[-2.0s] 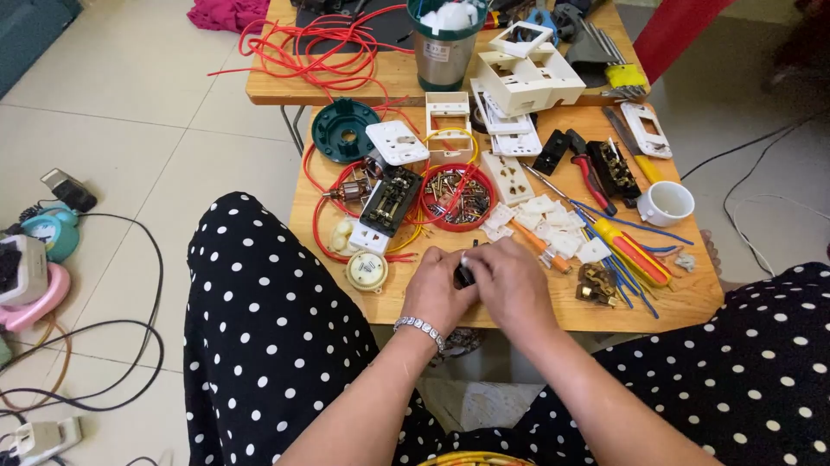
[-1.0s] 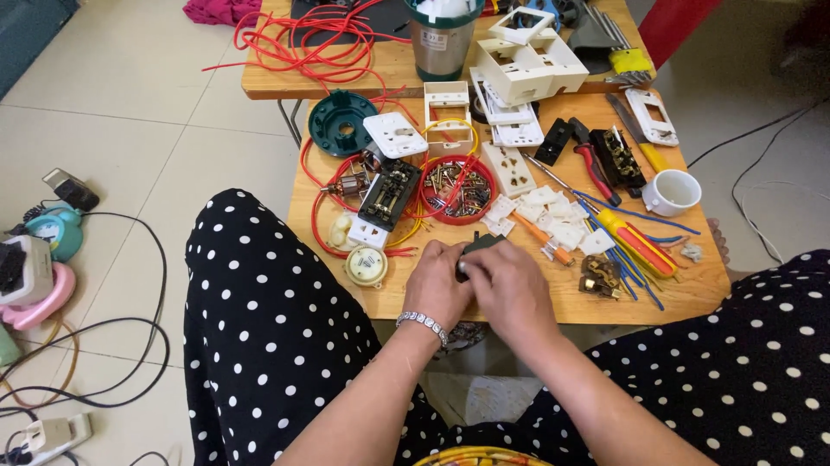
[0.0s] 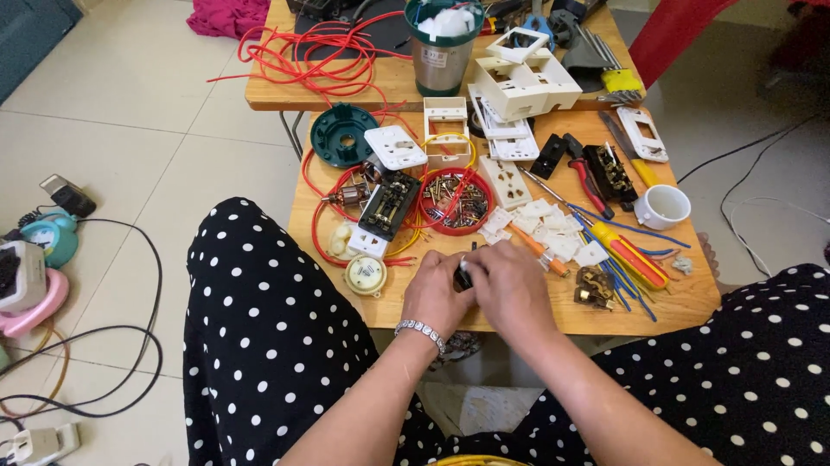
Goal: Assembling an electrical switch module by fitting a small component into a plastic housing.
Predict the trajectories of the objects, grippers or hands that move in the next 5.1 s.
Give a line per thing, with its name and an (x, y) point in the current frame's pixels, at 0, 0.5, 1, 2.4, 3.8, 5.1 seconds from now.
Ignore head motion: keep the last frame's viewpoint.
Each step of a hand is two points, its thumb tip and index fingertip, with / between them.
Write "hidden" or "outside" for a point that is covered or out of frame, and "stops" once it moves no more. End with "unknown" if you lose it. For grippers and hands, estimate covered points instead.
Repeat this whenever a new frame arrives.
black switch module: (466, 274) (475, 259) (472, 263) (480, 268) (475, 264) (480, 274)
small white cotton wad: (464, 264) (501, 238) (483, 250) (488, 259) (483, 253) (486, 267)
left hand: (477, 289)/(467, 260) (482, 280)/(465, 243) (484, 283)/(469, 244) (475, 287)/(484, 246) (491, 293)/(463, 235) (497, 305)/(473, 248)
right hand: (471, 265)/(464, 262) (505, 246)/(504, 238) (490, 258)/(489, 250) (496, 262)/(498, 264) (486, 257)/(487, 253) (495, 275)/(489, 263)

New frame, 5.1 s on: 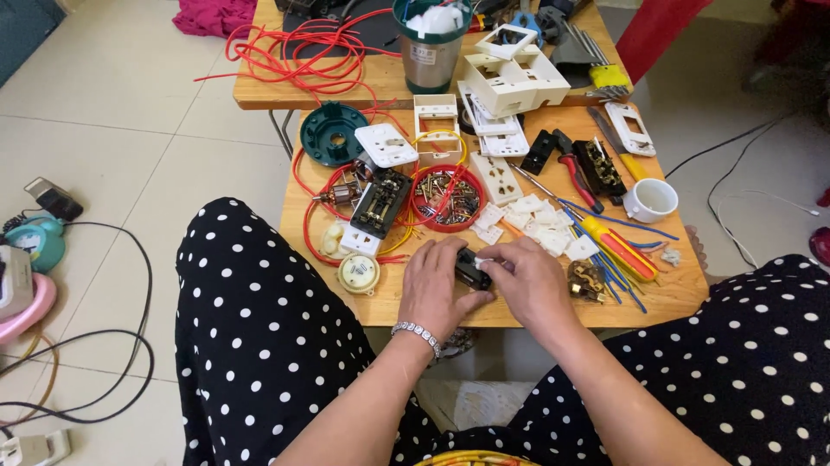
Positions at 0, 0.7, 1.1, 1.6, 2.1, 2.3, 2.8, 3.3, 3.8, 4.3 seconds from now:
small white cotton wad: (479, 263) (489, 258) (498, 250) (465, 271) (465, 268) (491, 252) (485, 252) (480, 253) (490, 239) (478, 239)
left hand: (490, 300)/(465, 243) (479, 288)/(464, 247) (484, 288)/(460, 255) (471, 283)/(459, 251) (469, 286)/(459, 251) (476, 285)/(460, 251) (480, 289)/(460, 248) (478, 273)/(452, 249) (484, 271)/(454, 247) (478, 278)/(452, 247)
right hand: (488, 270)/(481, 258) (493, 265)/(493, 258) (506, 259)/(507, 249) (472, 278)/(470, 272) (472, 273)/(472, 272) (496, 258)/(498, 257) (512, 246)/(515, 247) (489, 264)/(488, 257) (498, 249)/(492, 239) (485, 245)/(484, 237)

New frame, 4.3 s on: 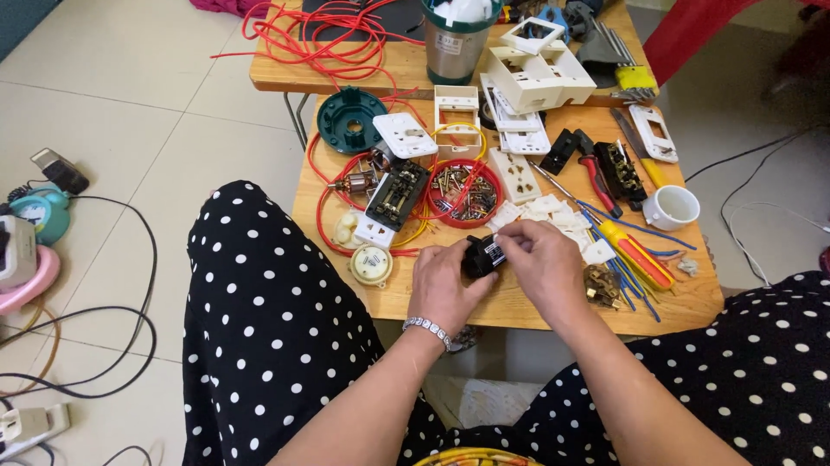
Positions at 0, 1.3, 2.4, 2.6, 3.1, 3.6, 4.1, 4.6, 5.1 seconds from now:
small white cotton wad: (497, 239) (504, 248) (471, 265) (511, 256) (504, 251) (507, 237) (482, 242) (476, 247) (483, 260)
left hand: (494, 279)/(468, 246) (493, 278)/(466, 247) (484, 280)/(466, 248) (495, 282)/(468, 248) (495, 273)/(477, 236) (488, 274)/(482, 232) (490, 276)/(476, 241) stops
right hand: (503, 245)/(502, 238) (508, 257)/(508, 250) (476, 271)/(474, 263) (514, 263)/(513, 254) (508, 259)/(508, 251) (511, 244)/(510, 237) (488, 249)/(486, 243) (483, 255)/(482, 248) (487, 268)/(486, 260)

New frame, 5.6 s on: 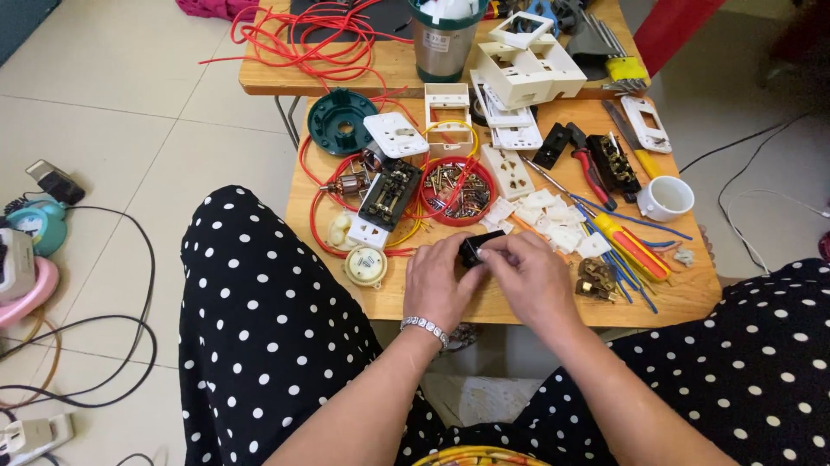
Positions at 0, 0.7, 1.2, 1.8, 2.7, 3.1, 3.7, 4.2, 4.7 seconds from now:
small white cotton wad: (480, 254) (487, 233) (512, 245) (500, 240) (484, 239) (509, 245) (479, 256) (502, 234) (493, 237)
right hand: (485, 259)/(484, 253) (493, 239)/(492, 232) (519, 252)/(517, 246) (510, 241)/(508, 236) (490, 245)/(485, 236) (513, 253)/(513, 246) (486, 263)/(481, 254) (508, 245)/(505, 237) (501, 243)/(500, 233)

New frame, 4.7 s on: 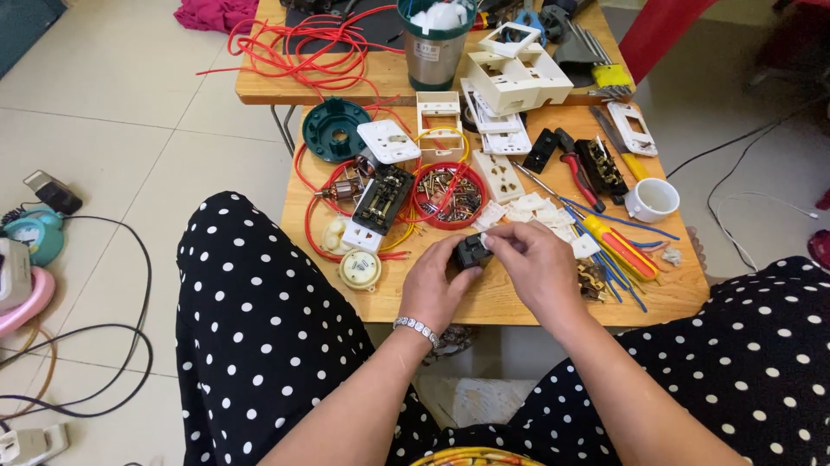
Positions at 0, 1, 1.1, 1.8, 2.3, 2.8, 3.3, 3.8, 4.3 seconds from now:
small white cotton wad: (484, 239) (486, 250) (484, 246) (482, 235) (482, 242) (482, 248) (481, 249) (479, 249) (469, 257)
right hand: (492, 245)/(491, 236) (496, 258)/(492, 253) (493, 251)/(490, 247) (487, 240)/(486, 232) (467, 244)/(467, 239) (487, 255)/(485, 248) (484, 262)/(480, 249) (490, 258)/(484, 249) (483, 263)/(474, 257)

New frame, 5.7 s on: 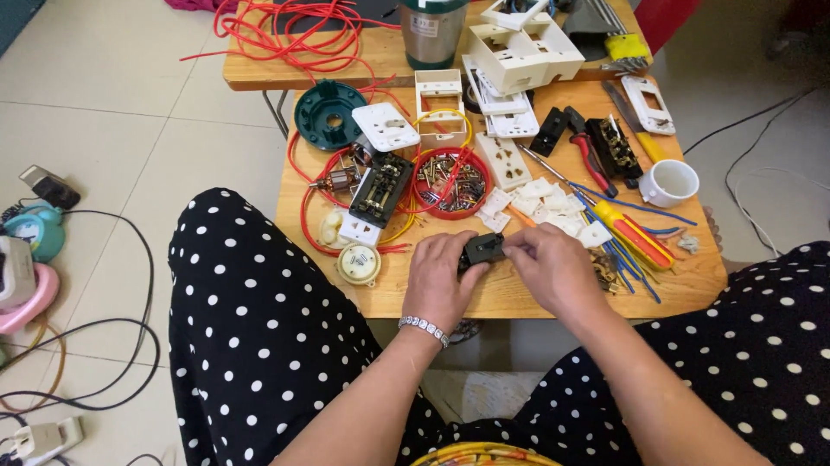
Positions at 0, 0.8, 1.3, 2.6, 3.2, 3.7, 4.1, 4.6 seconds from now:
small white cotton wad: (503, 246) (498, 247) (486, 252) (493, 251) (479, 240) (476, 241) (486, 241) (528, 239)
right hand: (511, 256)/(508, 248) (503, 255)/(503, 248) (489, 258)/(491, 255) (499, 257)/(499, 252) (489, 243)/(488, 237) (486, 242)/(483, 238) (490, 235)/(491, 236) (538, 242)/(538, 239)

